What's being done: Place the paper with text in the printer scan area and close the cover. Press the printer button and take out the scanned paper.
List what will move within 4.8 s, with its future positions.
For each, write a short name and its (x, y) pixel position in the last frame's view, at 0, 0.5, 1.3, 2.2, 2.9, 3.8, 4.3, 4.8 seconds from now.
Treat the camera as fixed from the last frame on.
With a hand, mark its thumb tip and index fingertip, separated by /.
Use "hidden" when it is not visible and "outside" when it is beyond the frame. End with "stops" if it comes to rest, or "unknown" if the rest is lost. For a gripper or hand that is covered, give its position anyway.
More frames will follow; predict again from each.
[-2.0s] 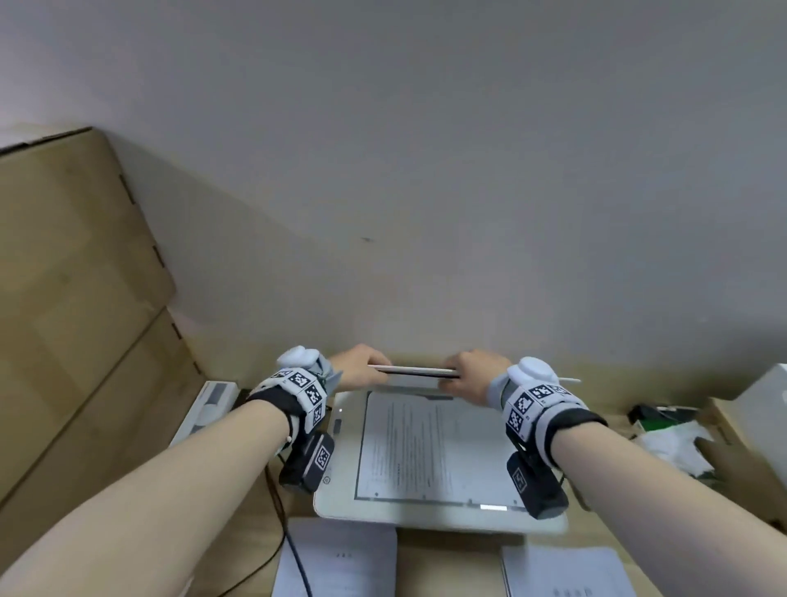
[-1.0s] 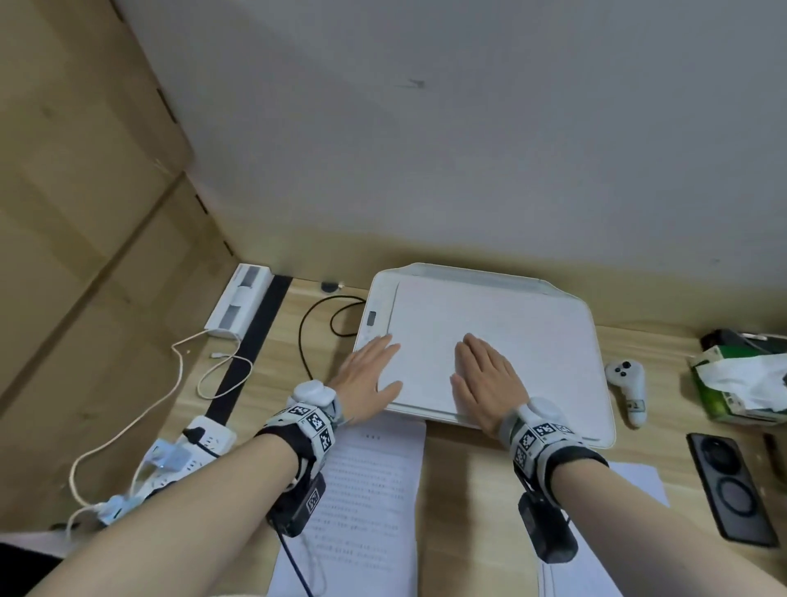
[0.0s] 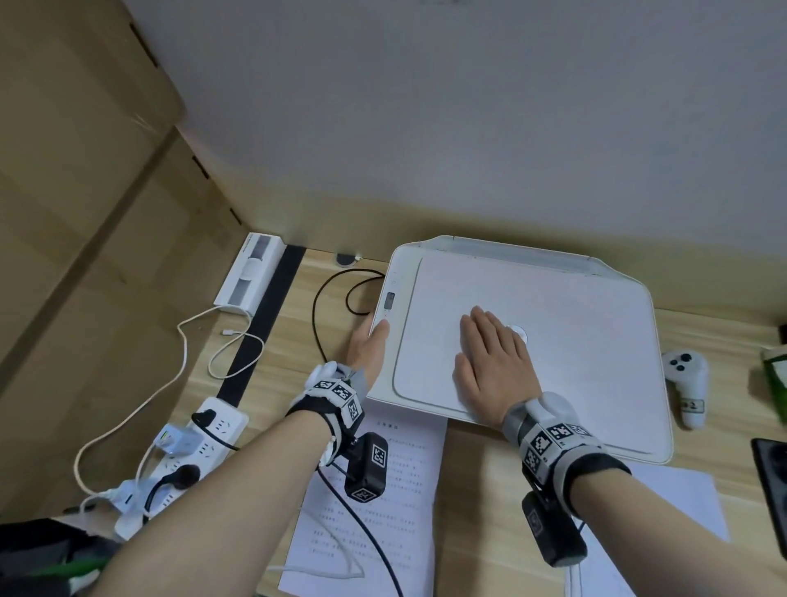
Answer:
white printer scanner cover: (526, 345) (526, 345) (523, 336) (564, 190) stops
sheet of paper with text: (508, 340) (508, 340) (508, 340) (508, 340) (487, 383) (556, 477) (652, 583) (651, 581)
left hand: (382, 322)/(388, 308) (388, 327)/(382, 308) (461, 394)/(453, 366) (469, 147)/(446, 149) (399, 363)/(394, 385) (509, 493)/(497, 504) (597, 595)/outside (563, 554)/(544, 573)
right hand: (464, 356)/(468, 319) (466, 356)/(468, 319) (528, 406)/(546, 390) (585, 200)/(608, 121) (499, 370)/(494, 350) (623, 507)/(652, 543) outside (680, 576)/(702, 589)

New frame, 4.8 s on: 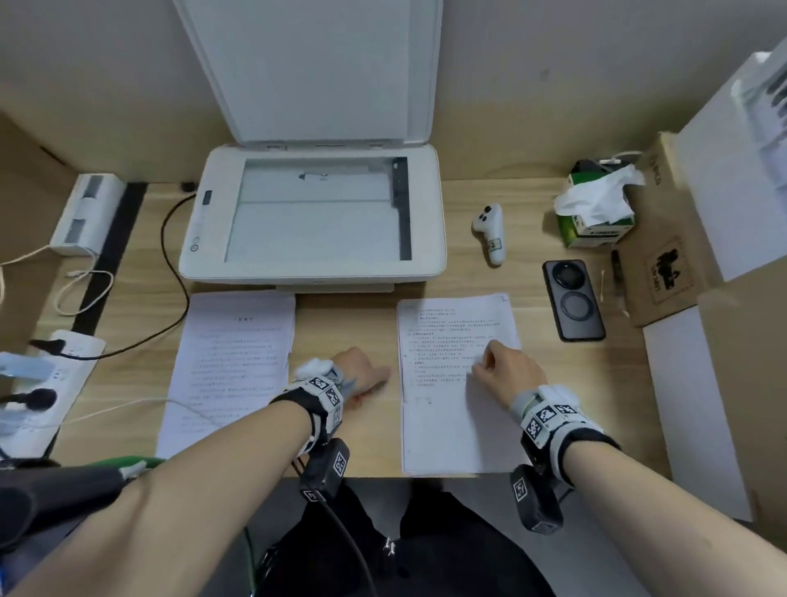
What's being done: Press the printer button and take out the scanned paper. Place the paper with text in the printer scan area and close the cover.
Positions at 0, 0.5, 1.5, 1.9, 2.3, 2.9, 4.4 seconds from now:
white printer scanner cover: (320, 55) (320, 55) (320, 55) (320, 55) (320, 55) (320, 55) (324, 104)
sheet of paper with text: (231, 373) (231, 373) (260, 361) (321, 287) (325, 231) (326, 214) (289, 195)
left hand: (390, 373)/(374, 390) (206, 364)/(196, 349) (203, 310)/(218, 317) (255, 274)/(276, 247) (268, 239)/(265, 207) (278, 209)/(272, 189) (207, 108)/(222, 113)
right hand: (480, 368)/(492, 370) (285, 355)/(306, 361) (286, 303)/(292, 319) (314, 243)/(306, 217) (349, 230)/(364, 203) (355, 212)/(371, 185) (281, 109)/(313, 113)

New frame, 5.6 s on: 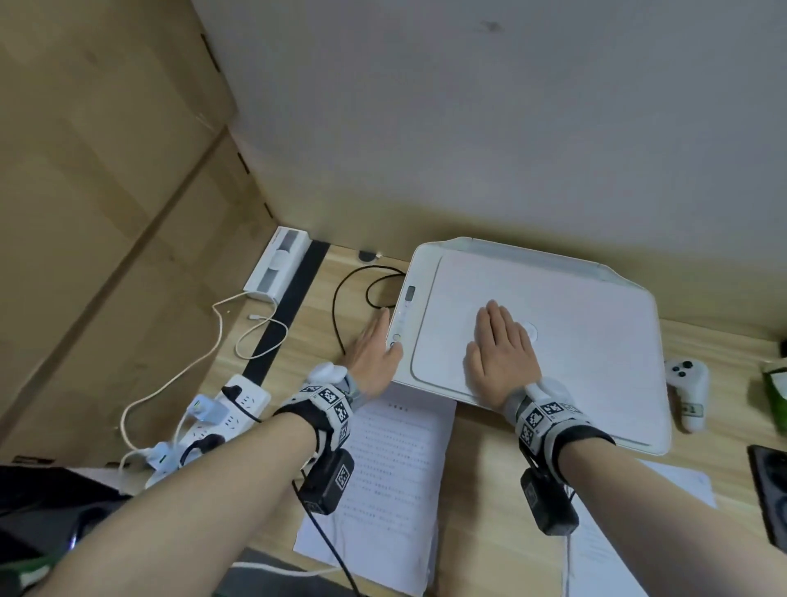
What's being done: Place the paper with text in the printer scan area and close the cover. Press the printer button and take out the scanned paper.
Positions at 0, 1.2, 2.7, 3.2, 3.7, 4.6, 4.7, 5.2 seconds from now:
white printer scanner cover: (535, 345) (535, 345) (567, 281) (578, 207) (577, 196) stops
sheet of paper with text: (517, 319) (517, 319) (517, 319) (517, 319) (502, 340) (520, 409) (528, 416) (596, 524)
left hand: (400, 344)/(394, 309) (405, 311)/(407, 315) (518, 281)/(481, 269) (508, 140)/(477, 156) (437, 241)/(446, 243) (458, 430)/(447, 438) (468, 439)/(459, 444) (552, 567)/(544, 574)
right hand: (476, 342)/(485, 309) (475, 343)/(484, 308) (606, 304)/(644, 311) (625, 207)/(626, 211) (532, 319)/(523, 287) (592, 439)/(590, 432) (620, 442)/(626, 436) (698, 576)/outside

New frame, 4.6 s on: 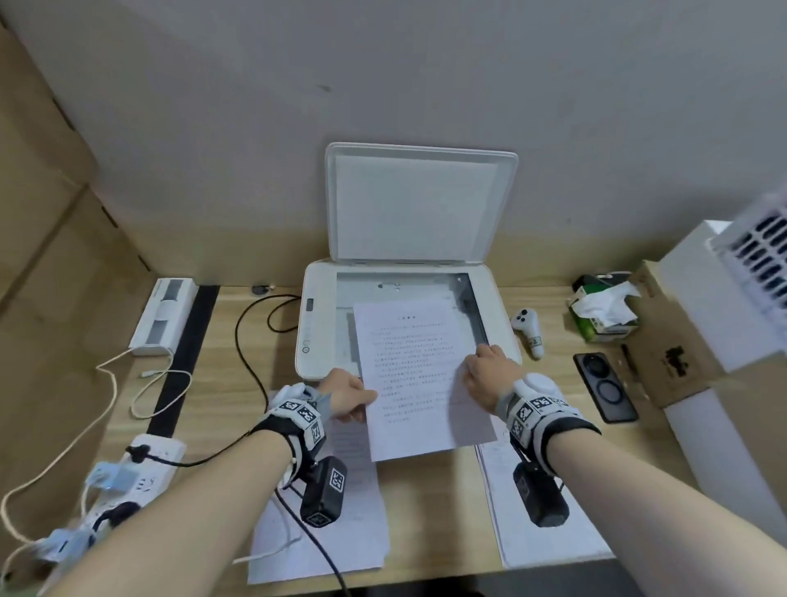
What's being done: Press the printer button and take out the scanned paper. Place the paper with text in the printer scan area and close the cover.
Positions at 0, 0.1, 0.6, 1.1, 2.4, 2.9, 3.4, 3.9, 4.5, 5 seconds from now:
sheet of paper with text: (421, 377) (430, 381) (518, 450) (544, 467) (531, 458) stops
sheet of paper with text: (320, 499) (320, 499) (320, 499) (320, 499) (316, 478) (352, 457) (410, 386) (405, 321) (407, 304) (409, 305)
left hand: (374, 399)/(366, 408) (383, 402)/(378, 409) (471, 481)/(467, 489) (500, 493)/(497, 506) (275, 478)/(281, 463) (290, 428)/(300, 428) (361, 374)/(372, 355) (376, 339)/(362, 312) (379, 323)/(362, 303) (379, 326)/(364, 304)
right hand: (468, 368)/(467, 367) (486, 364)/(490, 362) (560, 444)/(572, 457) (582, 462)/(592, 475) (361, 454)/(374, 465) (395, 416)/(407, 431) (418, 343)/(405, 330) (435, 330)/(441, 305) (435, 315)/(440, 290) (435, 314)/(439, 291)

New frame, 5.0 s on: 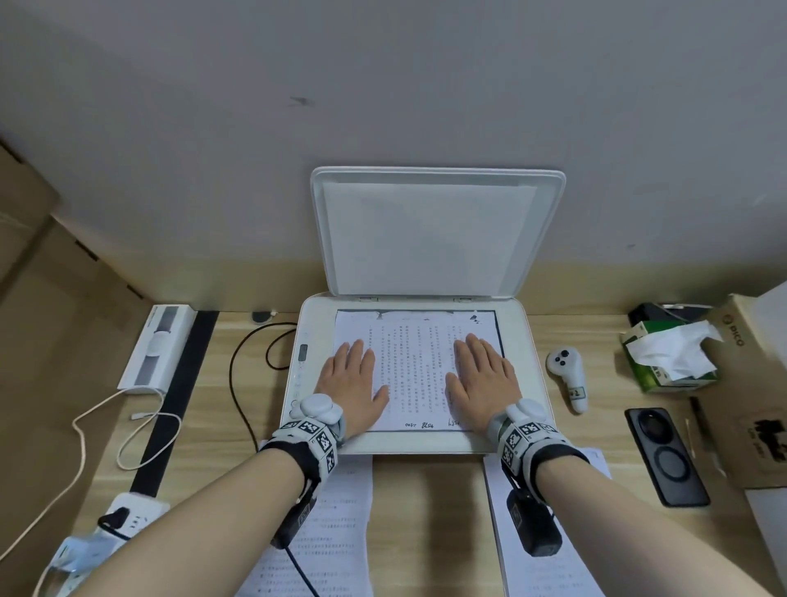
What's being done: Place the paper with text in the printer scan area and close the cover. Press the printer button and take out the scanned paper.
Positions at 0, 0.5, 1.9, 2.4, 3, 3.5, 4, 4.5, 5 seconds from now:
white printer scanner cover: (430, 234) (432, 237) (423, 375) (423, 375) (423, 375) (423, 375) (423, 375) (420, 374) (431, 298)
left hand: (383, 384)/(368, 351) (329, 196)/(316, 189) (338, 417)/(333, 376) (298, 379)/(305, 364) (296, 367)/(303, 366) (294, 368)/(302, 353) (377, 429)/(389, 391) (380, 438)/(388, 409) (377, 291)/(344, 296)
right hand: (453, 373)/(460, 339) (459, 271)/(467, 231) (391, 413)/(395, 378) (374, 396)/(373, 360) (374, 396)/(373, 359) (374, 397)/(373, 360) (449, 433)/(446, 398) (446, 439)/(460, 398) (488, 270)/(491, 278)

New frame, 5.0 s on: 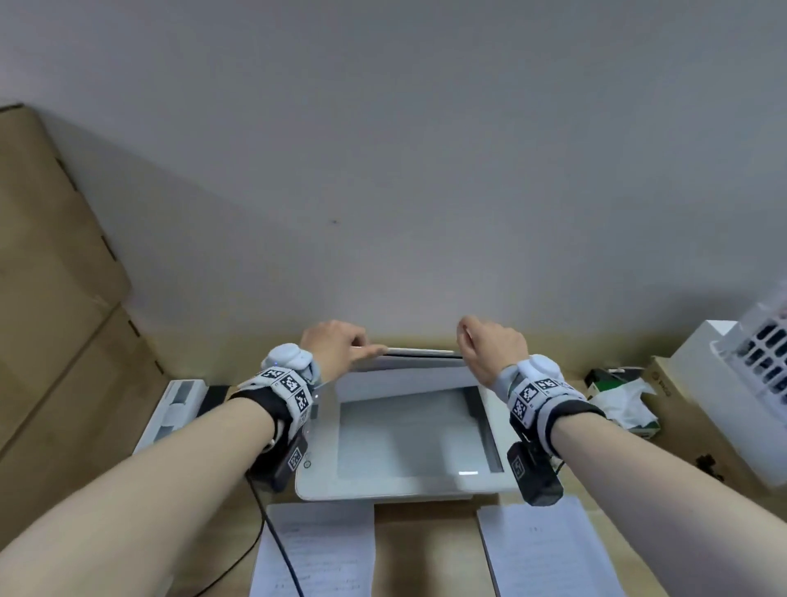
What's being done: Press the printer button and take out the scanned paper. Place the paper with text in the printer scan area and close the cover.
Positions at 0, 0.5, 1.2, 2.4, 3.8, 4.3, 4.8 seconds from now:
white printer scanner cover: (424, 354) (419, 315) stops
sheet of paper with text: (406, 382) (406, 382) (410, 408) (439, 515) outside stops
sheet of paper with text: (317, 554) (317, 554) (317, 554) (317, 554) (317, 554) outside outside
left hand: (386, 347)/(359, 353) (366, 281)/(338, 285) (346, 390)/(340, 374) (399, 531)/(391, 539) outside outside outside
right hand: (464, 330)/(467, 337) (449, 308)/(448, 277) (406, 422)/(403, 392) (480, 503)/(499, 528) outside (359, 586)/(375, 594) (377, 591)/outside

